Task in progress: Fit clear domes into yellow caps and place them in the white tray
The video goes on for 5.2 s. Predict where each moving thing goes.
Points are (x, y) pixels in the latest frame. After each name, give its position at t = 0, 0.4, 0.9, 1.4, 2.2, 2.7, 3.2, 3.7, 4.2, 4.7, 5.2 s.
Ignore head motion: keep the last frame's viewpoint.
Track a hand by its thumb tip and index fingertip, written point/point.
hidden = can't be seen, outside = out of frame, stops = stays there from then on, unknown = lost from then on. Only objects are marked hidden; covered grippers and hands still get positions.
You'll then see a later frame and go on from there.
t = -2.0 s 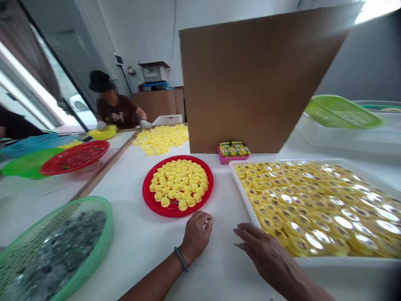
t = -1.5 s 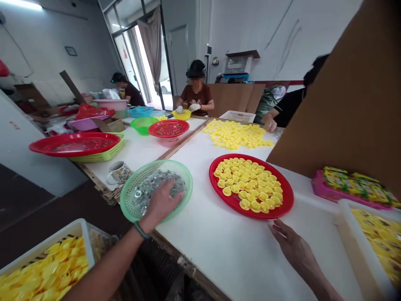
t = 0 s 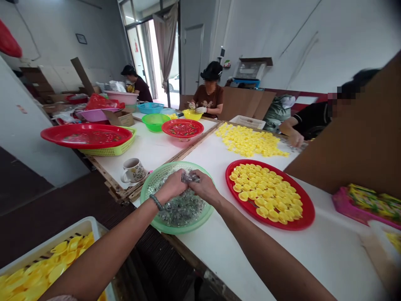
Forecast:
handful of clear domes: (190, 177) (253, 218) (271, 278) (270, 292) (274, 292) stops
yellow cap: (260, 214) (260, 214) (260, 214) (260, 214) (259, 207) (261, 212) (274, 251) (280, 251) (286, 256) (284, 255) (287, 251)
clear dome with picture: hidden hidden hidden hidden hidden (312, 264) (314, 269) (321, 264) (311, 254) (309, 250) (315, 262)
left hand: (186, 185)/(188, 179) (243, 225)/(249, 213) (266, 283)/(276, 261) (272, 263)/(276, 263) (277, 215)/(270, 207) (285, 220)/(285, 214) (292, 258)/(300, 250) (298, 253)/(306, 244) (315, 250)/(305, 240) (312, 248)/(298, 234) (316, 260)/(306, 241)
right hand: (190, 184)/(188, 176) (259, 233)/(253, 212) (291, 294)/(281, 258) (305, 296)/(285, 273) (313, 258)/(307, 253) (308, 266)/(309, 260) (316, 274)/(310, 262) (319, 271)/(315, 254) (308, 260)/(306, 244) (308, 256)/(307, 240) (306, 270)/(302, 254)

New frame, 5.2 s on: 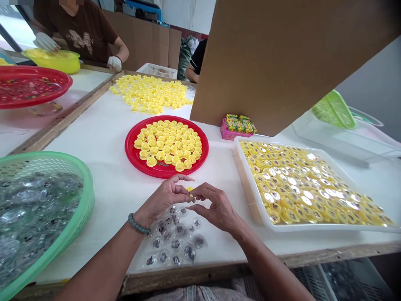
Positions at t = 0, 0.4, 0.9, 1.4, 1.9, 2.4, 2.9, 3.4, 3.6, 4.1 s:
clear dome with picture: (196, 197) (198, 198) (199, 194) (199, 191) (197, 189) (196, 187) (191, 188) (188, 185) (191, 190) (190, 192)
left hand: (194, 198)/(193, 181) (195, 197)/(192, 177) (196, 195)/(196, 187) (196, 192)/(192, 188) (194, 193)/(195, 180) (193, 186)/(189, 184) (192, 185)/(192, 183) (185, 183)/(186, 176) (182, 190)/(186, 181) (186, 191)/(191, 188)
right hand: (192, 207)/(188, 196) (195, 198)/(200, 196) (201, 195)/(204, 194) (201, 192)/(205, 185) (202, 192)/(199, 185) (191, 194)/(192, 184) (192, 191)/(188, 185) (191, 189)/(189, 181) (195, 194)/(193, 185) (193, 194)/(186, 189)

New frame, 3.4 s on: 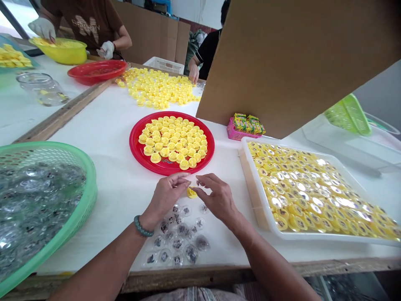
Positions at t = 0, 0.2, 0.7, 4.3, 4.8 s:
left hand: (191, 182)/(192, 175) (186, 189)/(190, 180) (190, 190)/(195, 188) unknown
right hand: (196, 188)/(194, 180) (200, 193)/(198, 185) (197, 193)/(190, 188) (310, 157)/(303, 149) (204, 230)/(199, 231)

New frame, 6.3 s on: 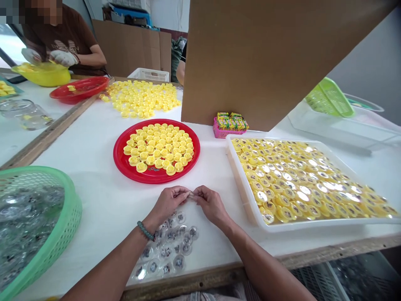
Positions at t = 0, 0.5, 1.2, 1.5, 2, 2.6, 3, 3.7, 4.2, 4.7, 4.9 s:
yellow cap: (142, 166) (142, 166) (142, 166) (142, 166) (142, 166) (141, 160) (179, 190) (189, 199) (190, 199) stops
clear dome with picture: (191, 196) (192, 194) (192, 194) (190, 194) (195, 194) (202, 190) (203, 192) (194, 198) stops
left hand: (190, 194)/(191, 193) (192, 192)/(190, 193) (191, 194)/(191, 192) (193, 196)/(192, 193) (193, 192)/(192, 194) (146, 163)/(141, 160) (185, 188)/(184, 185) (187, 192)/(188, 195) (188, 193)/(190, 194) (191, 195)/(191, 194) (192, 195)/(191, 193)
right hand: (192, 197)/(193, 197) (195, 190)/(196, 192) (194, 194)/(194, 193) (196, 193)/(192, 195) (191, 199)/(190, 193) (197, 195)/(198, 189) (200, 198)/(198, 188) (193, 203)/(189, 194) (195, 202)/(189, 198) (194, 201)/(191, 203) (194, 201)/(188, 200)

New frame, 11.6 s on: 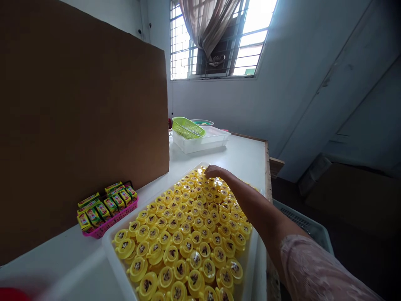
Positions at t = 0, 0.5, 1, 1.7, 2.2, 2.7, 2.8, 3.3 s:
right hand: (202, 174)/(203, 173) (173, 237)/(168, 235) unknown

